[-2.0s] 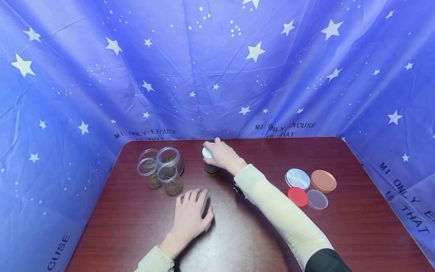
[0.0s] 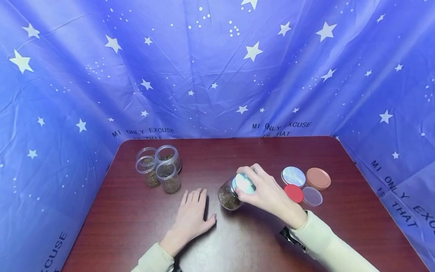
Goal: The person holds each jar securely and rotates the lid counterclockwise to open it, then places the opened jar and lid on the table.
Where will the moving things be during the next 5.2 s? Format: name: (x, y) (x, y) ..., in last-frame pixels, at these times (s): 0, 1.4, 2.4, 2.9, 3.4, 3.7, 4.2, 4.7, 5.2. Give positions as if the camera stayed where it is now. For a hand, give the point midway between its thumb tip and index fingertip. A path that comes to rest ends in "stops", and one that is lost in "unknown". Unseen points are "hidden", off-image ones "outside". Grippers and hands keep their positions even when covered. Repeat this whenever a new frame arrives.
clear jar of dried leaves: (230, 196) (229, 198) (222, 196) (222, 197) stops
white and teal jar lid: (245, 184) (239, 189) (228, 185) (227, 187) stops
left hand: (216, 203) (238, 196) (233, 193) stops
right hand: (244, 183) (238, 187) (229, 184) (226, 188) (226, 189) (226, 191) (225, 195) (225, 187) (227, 192)

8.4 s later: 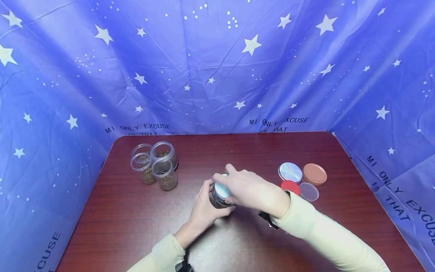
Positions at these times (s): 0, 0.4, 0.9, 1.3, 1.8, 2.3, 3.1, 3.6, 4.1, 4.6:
white and teal jar lid: (225, 187) (226, 187) (226, 187) (226, 188) (226, 187) (226, 187) (237, 173) (259, 164) (266, 163) (268, 170)
right hand: (228, 192) (224, 190) (228, 190) (232, 194) (226, 190) (232, 195) (241, 180) (260, 168) (267, 167) (269, 169)

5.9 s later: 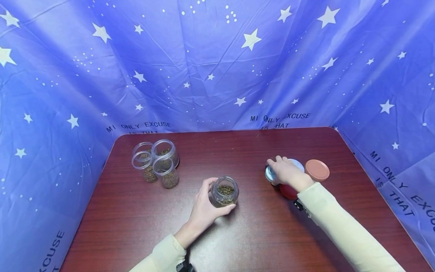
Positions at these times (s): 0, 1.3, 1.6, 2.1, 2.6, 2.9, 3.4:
clear jar of dried leaves: (224, 193) (197, 183) (184, 179) (144, 170) (121, 173) (126, 179) (141, 185)
left hand: (232, 194) (204, 182) (188, 178) (151, 170) (128, 173) (132, 179) (145, 186)
right hand: (277, 176) (258, 170) stops

